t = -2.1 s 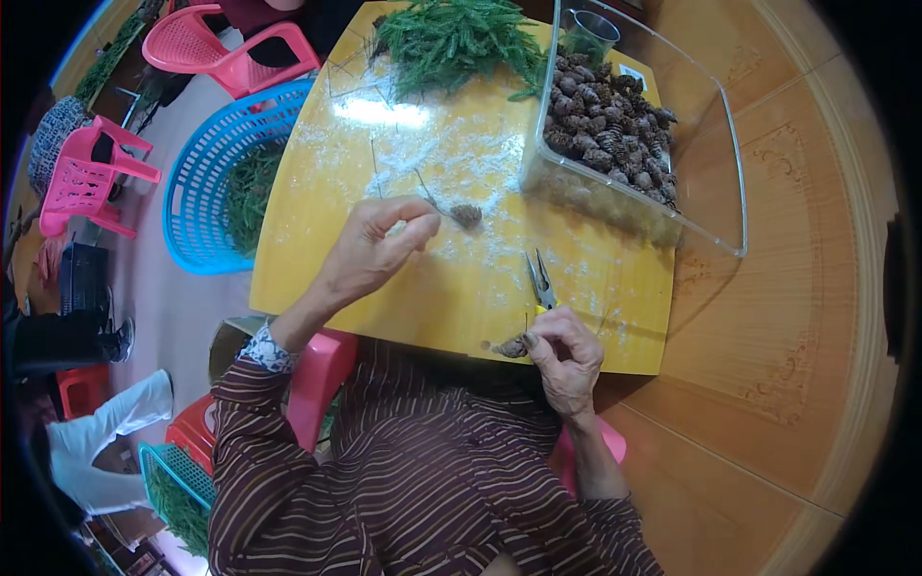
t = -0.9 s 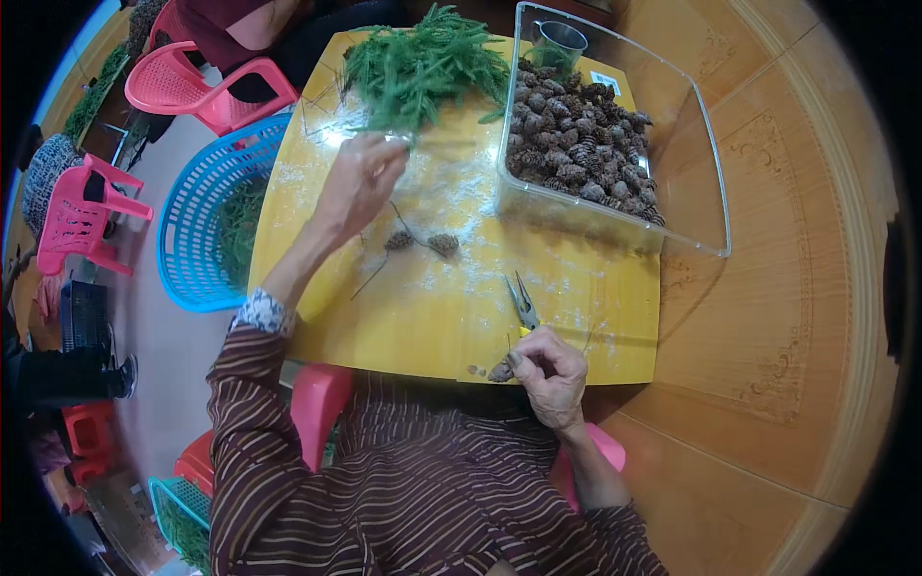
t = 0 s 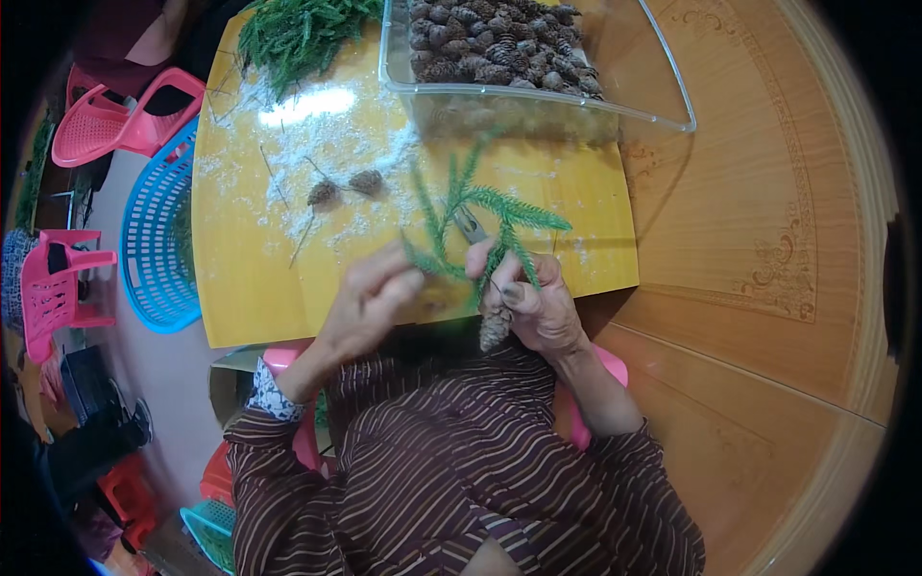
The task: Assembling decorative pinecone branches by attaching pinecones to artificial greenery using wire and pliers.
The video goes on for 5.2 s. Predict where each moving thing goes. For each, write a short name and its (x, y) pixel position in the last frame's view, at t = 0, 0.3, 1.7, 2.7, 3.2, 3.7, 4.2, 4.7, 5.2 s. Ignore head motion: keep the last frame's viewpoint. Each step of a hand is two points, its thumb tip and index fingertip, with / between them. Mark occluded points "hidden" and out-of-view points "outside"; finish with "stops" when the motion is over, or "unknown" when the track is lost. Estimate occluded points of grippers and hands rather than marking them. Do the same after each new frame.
wired brown pinecone: (494, 330) (490, 313) (489, 302) (471, 299) (495, 270) (513, 261) (488, 281) (487, 278) (491, 273)
green artificial pine sprig: (475, 230) (453, 234) (434, 226) (438, 271) (465, 250) (460, 249) (439, 278) (436, 270) (434, 269)
left hand: (427, 296)/(438, 277) (413, 240)/(432, 250) (389, 224)/(413, 229) (420, 236)/(439, 268) (433, 252)/(440, 238) (428, 241)/(443, 239) (400, 227)/(452, 256) (418, 255)/(455, 265) (413, 248)/(458, 244)
right hand: (507, 287)/(500, 298) (502, 288)/(493, 296) (503, 273)/(497, 276) (477, 278)/(475, 272) (525, 240)/(512, 232) (542, 236)/(534, 232) (501, 255)/(494, 257) (504, 252)/(497, 254) (508, 247)/(497, 250)

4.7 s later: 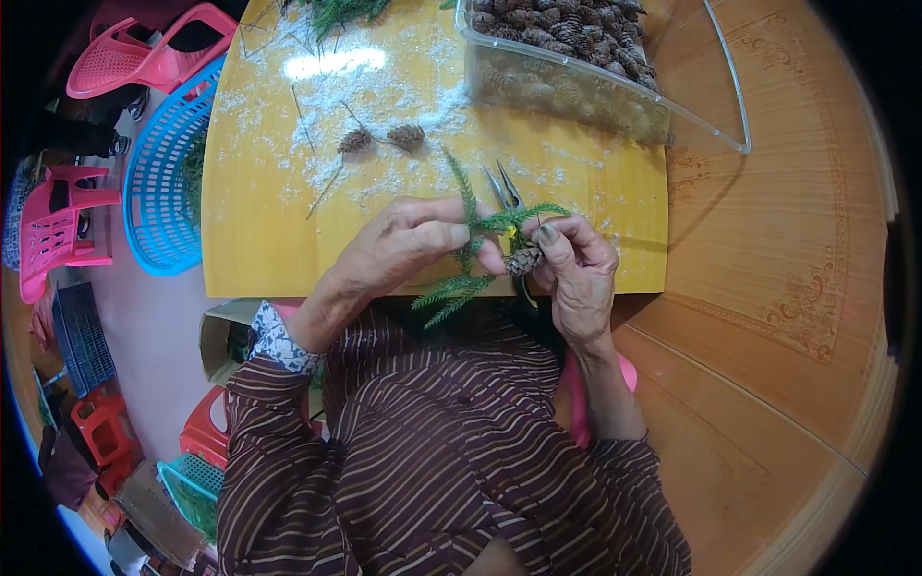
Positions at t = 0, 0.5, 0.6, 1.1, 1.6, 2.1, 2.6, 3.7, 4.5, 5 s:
wired brown pinecone: (523, 259) (527, 255) (528, 255) (522, 269) (531, 262) (546, 270) hidden hidden (509, 290) (504, 287)
green artificial pine sprig: (473, 242) (471, 241) (472, 242) (484, 252) (492, 246) (496, 243) (493, 238) (487, 244) (486, 252) (485, 253)
left hand: (458, 224)/(492, 240) (455, 215)/(499, 218) (453, 216)/(503, 216) (473, 239)/(499, 230) (474, 231)/(492, 231) (472, 240)/(481, 232) (477, 236)/(479, 240) (474, 243)/(482, 247) stops
right hand: (545, 235)/(536, 236) (550, 230)/(536, 231) (551, 231)/(538, 232) (547, 243)/(547, 239) (554, 235)/(543, 232) (576, 268)/(573, 260) (505, 262)/(510, 251) (509, 259)/(512, 250) (508, 260)/(509, 258) (504, 264)/(507, 263)

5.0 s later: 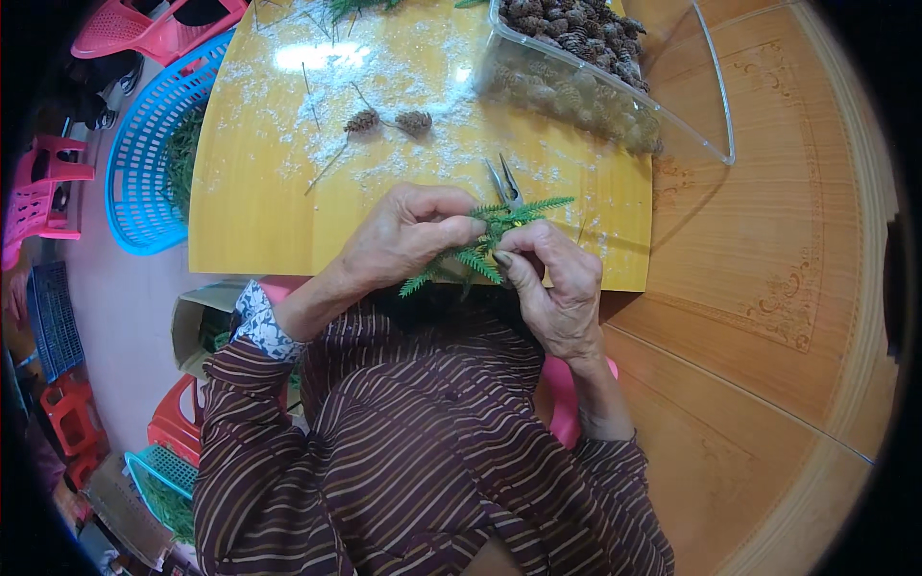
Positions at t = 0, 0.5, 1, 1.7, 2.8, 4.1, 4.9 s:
green artificial pine sprig: (486, 239) (485, 241) (468, 256) (468, 262) (473, 255) (465, 256) (458, 259)
left hand: (478, 232)/(480, 237) (475, 237)/(483, 236) (475, 242)/(486, 247) (469, 254)/(481, 250) (484, 246)/(498, 244) (469, 242)/(476, 246) (468, 243)/(479, 246)
right hand: (504, 250)/(508, 249) (501, 252)/(506, 249) (508, 254)/(499, 238) (502, 249)/(492, 223) (506, 225)/(508, 203) (491, 233)/(498, 217) (498, 224)/(486, 204)

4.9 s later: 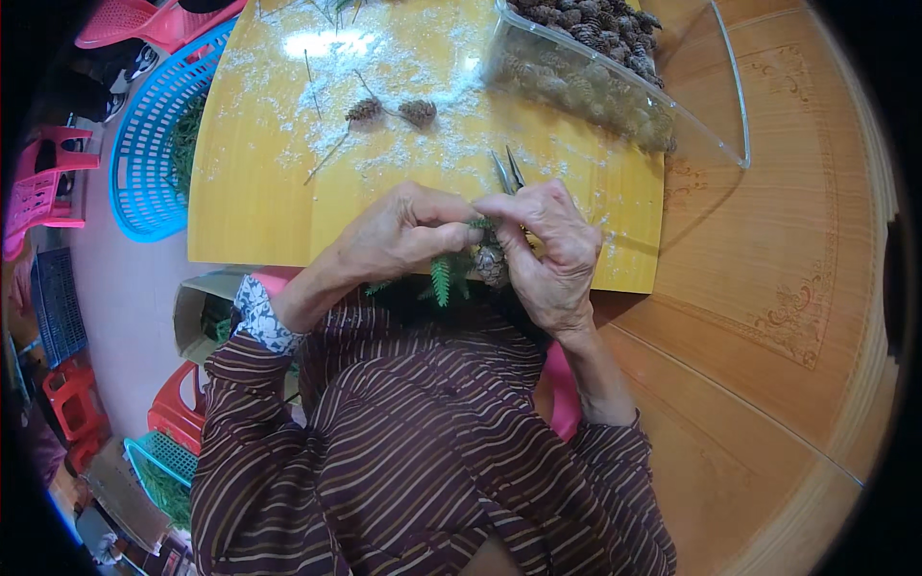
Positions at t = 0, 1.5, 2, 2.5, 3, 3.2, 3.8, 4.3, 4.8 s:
wired brown pinecone: (491, 264) (486, 246) (458, 256) (471, 235) (456, 266) (438, 286) (469, 255) (434, 295) (474, 258)
green artificial pine sprig: (460, 255) (452, 240) (434, 242) (439, 230) (441, 249) (435, 264) (444, 239) (441, 268) (449, 243)
left hand: (470, 238)/(482, 242) (467, 229)/(481, 224) (445, 234)/(467, 226) (459, 216)/(477, 205) (442, 227)/(456, 226) (434, 250)/(450, 243) (446, 233)/(454, 228) (438, 253)/(453, 254) (456, 234)/(467, 229)
right hand: (502, 220)/(490, 199) (495, 212)/(495, 213) (469, 225)/(464, 211) (474, 200)/(464, 190) (474, 216)/(459, 198) (465, 238)/(446, 210) (462, 205)/(466, 208) (452, 227)/(449, 215) (465, 199)/(485, 215)

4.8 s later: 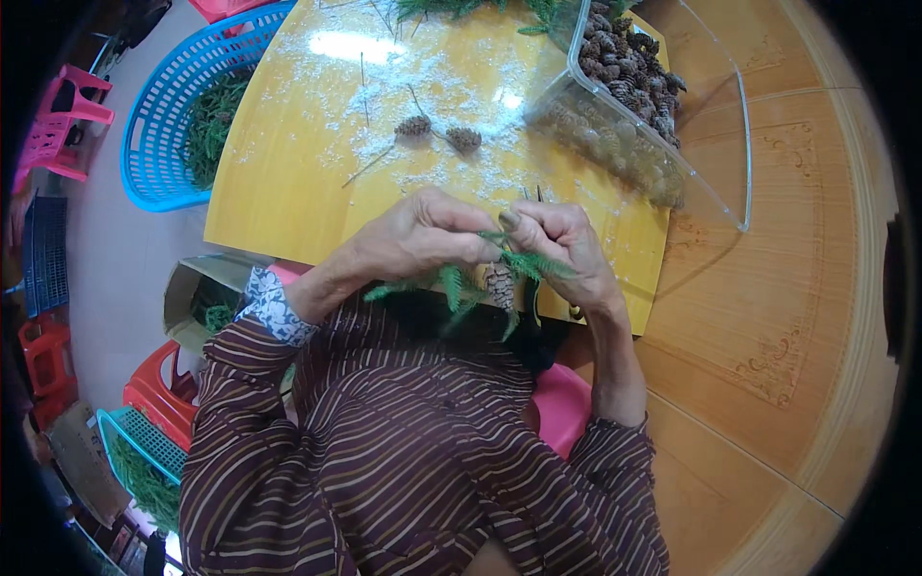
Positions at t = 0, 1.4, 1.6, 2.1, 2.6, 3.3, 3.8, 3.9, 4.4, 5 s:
wired brown pinecone: (500, 284) (495, 284) (497, 279) (497, 268) (492, 264) (491, 271) (494, 275) (492, 269) (476, 259) (471, 257)
green artificial pine sprig: (478, 266) (485, 262) (490, 257) (488, 247) (482, 243) (481, 252) (485, 254) (488, 254) (485, 253) (481, 247)
yellow and black needle-nose pliers: (545, 262) (545, 262) (545, 262) (556, 256) (561, 276) (555, 280) (548, 284) (546, 283) (542, 287) (535, 286)
left hand: (488, 259)/(497, 257) (483, 262)/(494, 257) (484, 254)/(489, 248) (480, 240)/(489, 233) (481, 237)/(489, 233) (483, 246)/(494, 244) (486, 258)/(495, 253) (487, 263)/(497, 257) (464, 257)/(483, 239) (457, 247)/(474, 232)
right hand: (501, 229)/(513, 246) (529, 225)/(519, 245) (567, 240)/(564, 248) (537, 287)/(566, 251) (538, 284)/(566, 264) (539, 281)/(558, 264) (533, 286)/(549, 270) (533, 287)/(548, 270) (526, 299)/(543, 285) (518, 304)/(525, 277)

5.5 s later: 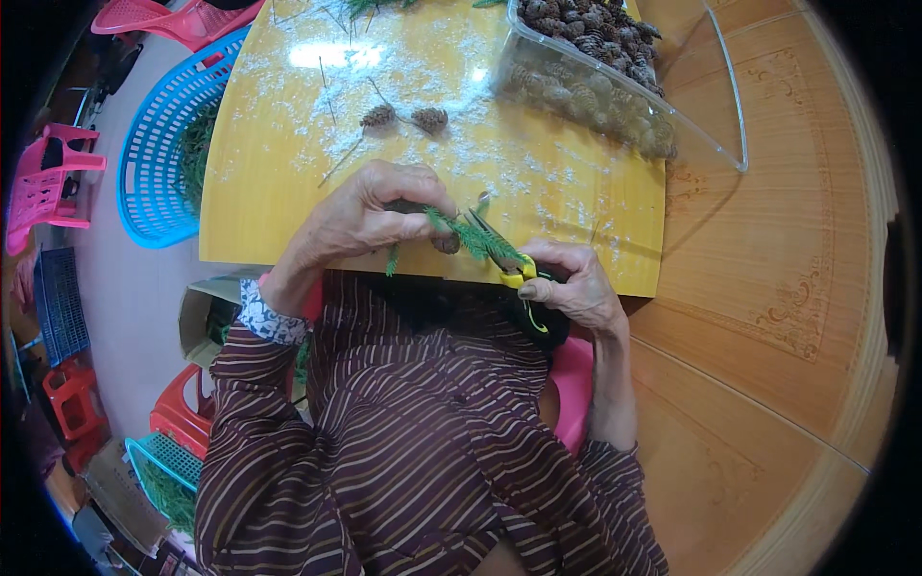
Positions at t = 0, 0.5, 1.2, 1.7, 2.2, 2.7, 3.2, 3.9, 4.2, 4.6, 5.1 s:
yellow and black needle-nose pliers: (516, 265) (535, 276) (502, 276) (505, 278) (497, 288) (515, 268) (523, 253) (518, 249) stops
right hand: (517, 300)/(509, 265) (523, 305)/(517, 271) (499, 310)/(506, 271) (500, 308)/(511, 276) (500, 314)/(511, 302) (502, 305)/(520, 285) (510, 263)/(538, 250) (507, 261)/(544, 257) (506, 262)/(544, 257) (517, 269)/(535, 260) (514, 279)/(522, 267)

